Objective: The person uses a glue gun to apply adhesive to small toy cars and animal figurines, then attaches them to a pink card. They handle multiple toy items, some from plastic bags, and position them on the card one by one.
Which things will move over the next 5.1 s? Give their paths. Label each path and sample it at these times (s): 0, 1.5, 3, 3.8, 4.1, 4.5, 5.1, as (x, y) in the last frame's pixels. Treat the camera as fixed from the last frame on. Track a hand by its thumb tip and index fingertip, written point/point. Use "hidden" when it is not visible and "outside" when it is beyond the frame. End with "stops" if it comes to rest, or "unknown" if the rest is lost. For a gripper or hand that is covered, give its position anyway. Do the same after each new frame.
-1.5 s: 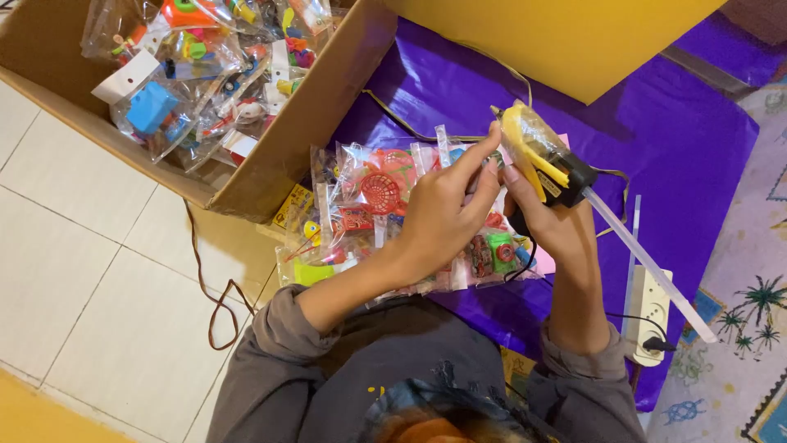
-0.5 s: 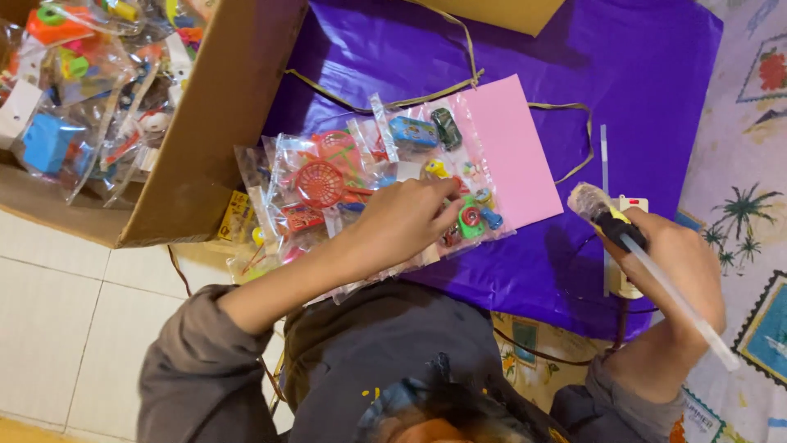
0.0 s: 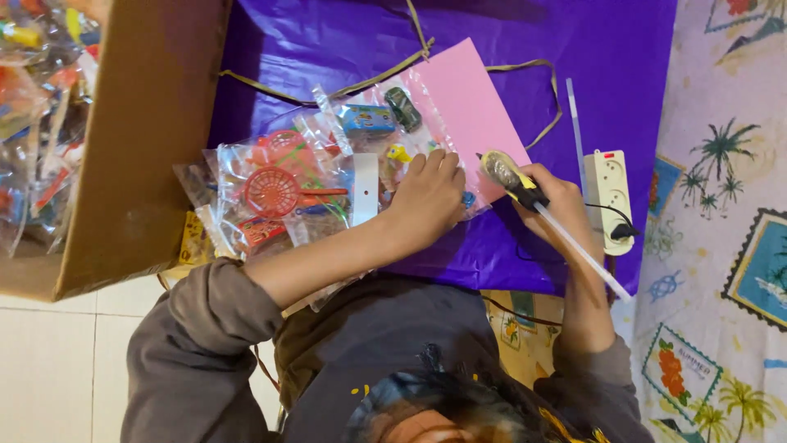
yellow and black hot glue gun: (512, 180) (565, 196) (497, 188) stops
clear bag of small animal figurines: (418, 166) (411, 161) (409, 154) stops
left hand: (458, 204)/(455, 178) (476, 180)/(457, 178) (465, 143)/(461, 152) stops
right hand: (515, 200)/(512, 178) (544, 207)/(536, 216) (492, 193)/(511, 196) (497, 193)/(512, 199) stops

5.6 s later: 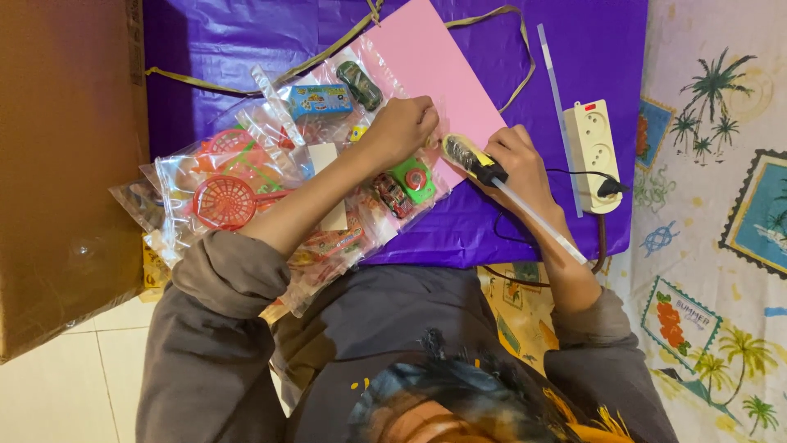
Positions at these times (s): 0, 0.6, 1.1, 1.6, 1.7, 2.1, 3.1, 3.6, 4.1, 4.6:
yellow and black hot glue gun: (472, 160) (471, 159) (473, 157) (474, 156) (474, 156) (474, 157) (561, 141) (501, 158) (487, 185) (507, 206)
clear bag of small animal figurines: (374, 132) (373, 130) (374, 130) (374, 130) (374, 129) (374, 129) (382, 146) stops
left hand: (433, 114)/(432, 121) (433, 111)/(432, 118) (433, 111)/(432, 119) (432, 111)/(431, 121) (431, 112)/(431, 119) (433, 110)/(433, 118) (487, 197)/(464, 140) (474, 159)/(473, 144) (454, 173)/(455, 172) (486, 204)/(474, 201)
right hand: (465, 164)/(486, 164) (472, 160)/(489, 168) (475, 158)/(491, 168) (479, 159)/(493, 169) (480, 158)/(493, 169) (476, 157)/(490, 167) (617, 148)/(522, 145) (560, 163)/(501, 143) (583, 199)/(572, 178) (596, 208)/(582, 206)

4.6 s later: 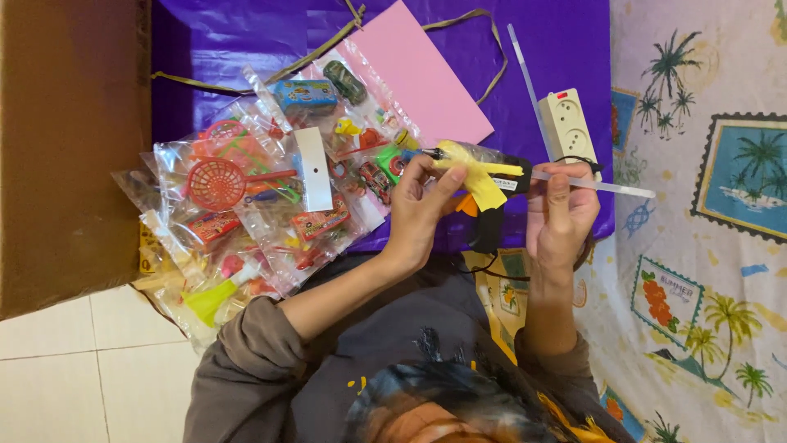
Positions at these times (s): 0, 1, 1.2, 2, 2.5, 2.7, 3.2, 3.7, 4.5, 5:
yellow and black hot glue gun: (482, 176) (481, 163) (480, 160) (479, 163) (481, 163) (481, 163) (482, 166) (484, 167) (490, 162) (480, 163)
left hand: (459, 168)/(450, 171) (458, 155)/(451, 161) (457, 151)/(450, 158) (460, 151)/(452, 156) (460, 155)/(452, 158) (461, 156)/(455, 157) (460, 162)/(454, 160) (467, 163)/(457, 157) (469, 155)/(467, 156) (464, 152)/(455, 154)
right hand: (566, 174)/(555, 176) (557, 160)/(550, 171) (556, 156)/(549, 170) (549, 153)/(544, 173) (547, 151)/(542, 170) (548, 151)/(541, 171) (547, 150)/(540, 173) (549, 152)/(541, 172) (565, 160)/(549, 161) (551, 152)/(530, 159)

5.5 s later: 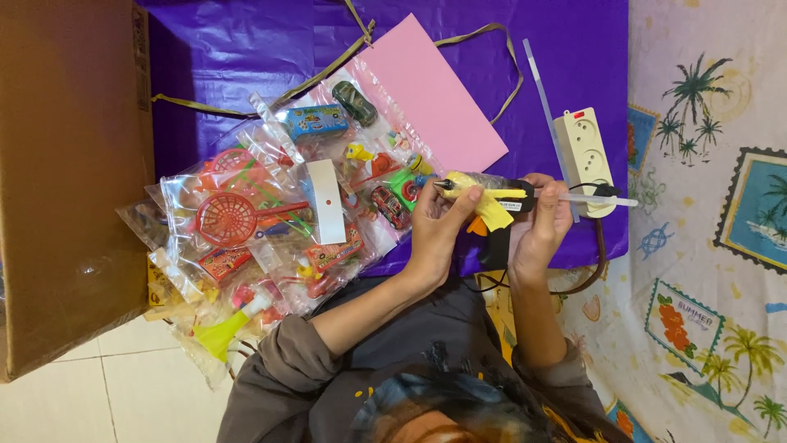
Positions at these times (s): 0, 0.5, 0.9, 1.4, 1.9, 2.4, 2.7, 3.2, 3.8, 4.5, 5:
yellow and black hot glue gun: (491, 199) (490, 199) (490, 204) (480, 199) (460, 191) (443, 189) (435, 188) (418, 188) (423, 195) (430, 188) (368, 192)
left hand: (478, 190)/(464, 192) (478, 190)/(461, 192) (479, 195)/(462, 197) (478, 192)/(449, 196) (450, 191)/(423, 147) (428, 187)/(409, 154) (417, 186)/(398, 153) (406, 187)/(384, 154) (409, 190)/(388, 159) (429, 194)/(401, 147) (337, 211)/(315, 136)
right hand: (555, 186)/(536, 197) (553, 189)/(539, 204) (551, 190)/(538, 211) (536, 196)/(502, 190) (484, 182)/(451, 197) (471, 186)/(439, 207) (468, 190)/(430, 208) (450, 190)/(414, 210) (461, 189)/(419, 215) (475, 195)/(440, 230) (403, 216)/(367, 189)

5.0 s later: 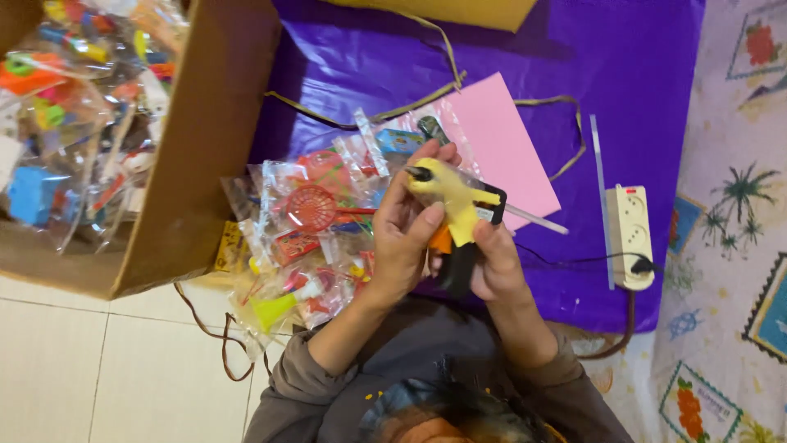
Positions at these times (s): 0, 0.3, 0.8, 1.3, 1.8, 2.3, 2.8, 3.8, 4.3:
yellow and black hot glue gun: (456, 201) (425, 189) (408, 182) (400, 191) (395, 204) (407, 204) (480, 221) (584, 226) (585, 183)
left hand: (441, 207)/(429, 144) (385, 194)/(388, 160) (367, 185)/(373, 175) (365, 193)/(366, 173) (350, 196)/(364, 179) (364, 199)/(380, 181) (457, 213)/(456, 190) (457, 227)/(455, 207) (481, 230)/(482, 200)
right hand: (477, 229)/(445, 200) (430, 217)/(430, 176) (407, 212)/(429, 188) (433, 209)/(432, 192) (471, 217)/(473, 205) (486, 214)/(490, 206) (469, 246)/(476, 190) (584, 249)/(588, 206) (565, 209)/(548, 210)

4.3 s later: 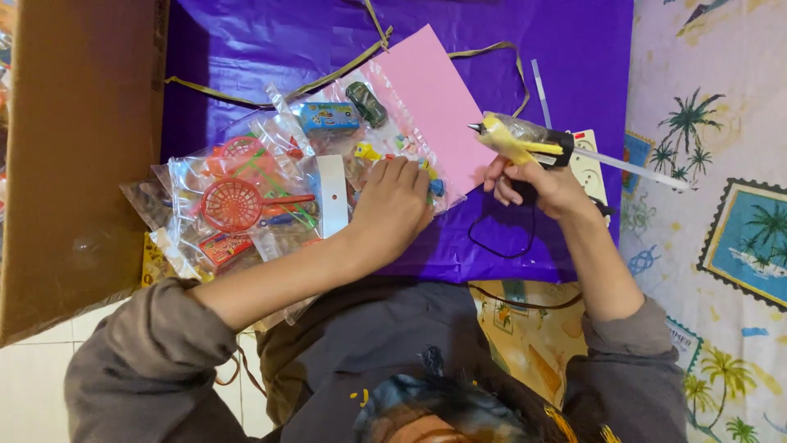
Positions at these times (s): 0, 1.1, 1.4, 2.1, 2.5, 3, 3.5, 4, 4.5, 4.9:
yellow and black hot glue gun: (525, 141) (515, 152) (529, 152) (471, 169) (468, 168) (467, 167) (468, 168) (470, 170) stops
clear bag of small animal figurines: (389, 160) (384, 162) (374, 156) (400, 148) stops
left hand: (428, 206)/(423, 174) (448, 171)/(441, 169) (445, 158)/(426, 164) (435, 132)/(409, 131) (435, 131)/(410, 129) (435, 133)/(410, 128) (434, 132)/(411, 129) (435, 132)/(410, 128) (436, 132)/(412, 132) (437, 135)/(413, 134)
right hand: (508, 172)/(492, 175) (506, 167)/(515, 165) (513, 168)/(524, 166) (474, 173)/(488, 175) (476, 173)/(487, 172) (476, 176)/(489, 171) (479, 177)/(494, 173) (481, 178)/(498, 175) (487, 186)/(501, 179) (484, 185)/(500, 180)

